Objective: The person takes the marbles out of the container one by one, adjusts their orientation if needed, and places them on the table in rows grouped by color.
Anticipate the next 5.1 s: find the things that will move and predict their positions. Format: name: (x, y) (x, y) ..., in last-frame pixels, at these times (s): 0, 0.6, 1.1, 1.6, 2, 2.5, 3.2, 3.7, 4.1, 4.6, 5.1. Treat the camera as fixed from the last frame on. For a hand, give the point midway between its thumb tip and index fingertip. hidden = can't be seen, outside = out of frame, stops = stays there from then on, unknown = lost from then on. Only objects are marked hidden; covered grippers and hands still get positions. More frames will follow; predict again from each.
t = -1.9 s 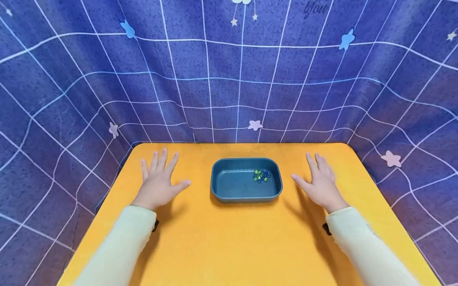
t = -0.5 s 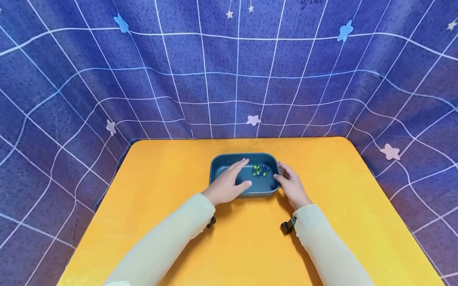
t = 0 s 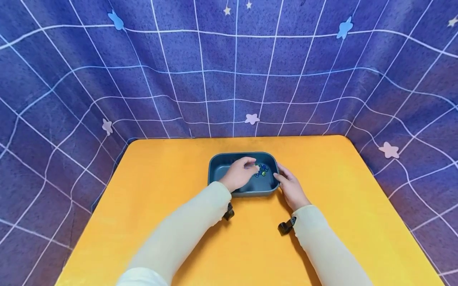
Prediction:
blue glass marble: hidden hidden hidden hidden hidden hidden (262, 174) (266, 183) (272, 196) (272, 204) (269, 206)
left hand: (253, 164) (254, 172) (255, 173) (256, 175) (255, 177) (255, 176) (258, 175) (263, 183) (269, 195) (267, 203) (265, 205)

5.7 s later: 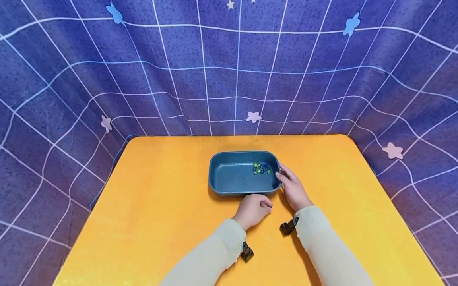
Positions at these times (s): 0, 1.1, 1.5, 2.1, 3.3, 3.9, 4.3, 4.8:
left hand: (267, 208) (268, 208) (271, 208) (265, 179) (253, 165) (251, 168) stops

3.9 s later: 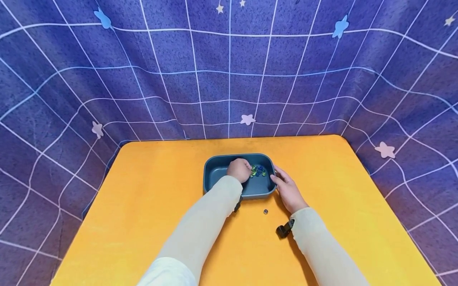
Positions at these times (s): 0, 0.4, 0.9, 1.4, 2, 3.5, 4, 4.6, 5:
left hand: (246, 171) (245, 171) (245, 171) (244, 170) (244, 174) (253, 208) stops

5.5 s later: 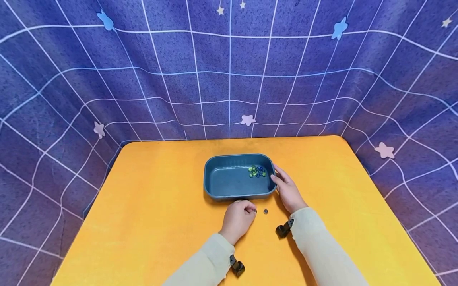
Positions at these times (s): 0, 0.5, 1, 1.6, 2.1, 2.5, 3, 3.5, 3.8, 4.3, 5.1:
left hand: (251, 211) (251, 211) (252, 210) (257, 194) (258, 177) (258, 172) (257, 172) (257, 174) (256, 176) (257, 175) (259, 172)

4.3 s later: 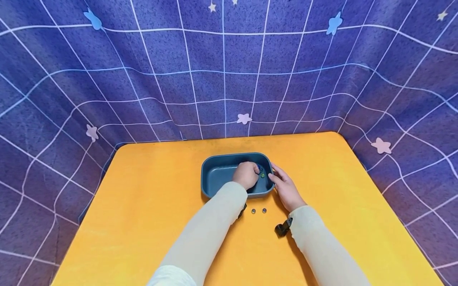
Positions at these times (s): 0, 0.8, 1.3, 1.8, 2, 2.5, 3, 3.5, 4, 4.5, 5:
blue glass marble: hidden (260, 171) (262, 173) (259, 187) (257, 195) (250, 206) (250, 211) stops
left hand: (254, 174) (257, 171) (257, 173) (256, 188) (255, 195) (247, 206) (246, 210) stops

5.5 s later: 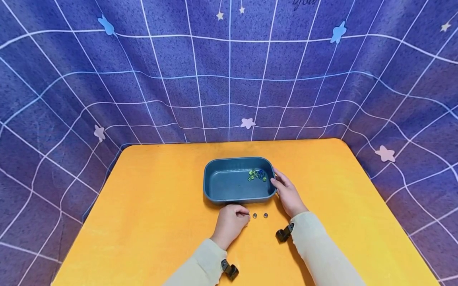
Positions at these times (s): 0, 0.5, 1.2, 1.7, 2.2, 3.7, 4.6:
left hand: (246, 214) (246, 214) (254, 200) (261, 180) (260, 170) (259, 178) (260, 179)

